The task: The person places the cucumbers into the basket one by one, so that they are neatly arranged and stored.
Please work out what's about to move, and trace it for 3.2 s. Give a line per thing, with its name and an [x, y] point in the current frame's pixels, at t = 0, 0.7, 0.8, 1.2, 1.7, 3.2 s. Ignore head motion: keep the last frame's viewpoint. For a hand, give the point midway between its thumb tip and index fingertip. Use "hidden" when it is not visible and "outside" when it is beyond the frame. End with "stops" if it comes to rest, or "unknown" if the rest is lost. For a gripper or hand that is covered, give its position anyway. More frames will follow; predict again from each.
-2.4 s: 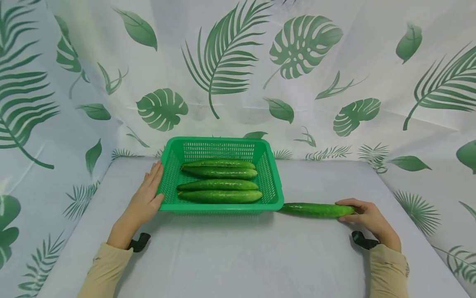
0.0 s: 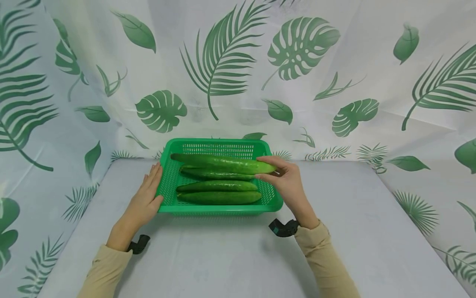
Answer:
long green cucumber: [223, 165] [220, 198] [220, 198] [220, 200] stops
right hand: [265, 167] [248, 195] [248, 195] [248, 197] [248, 197] [255, 183]

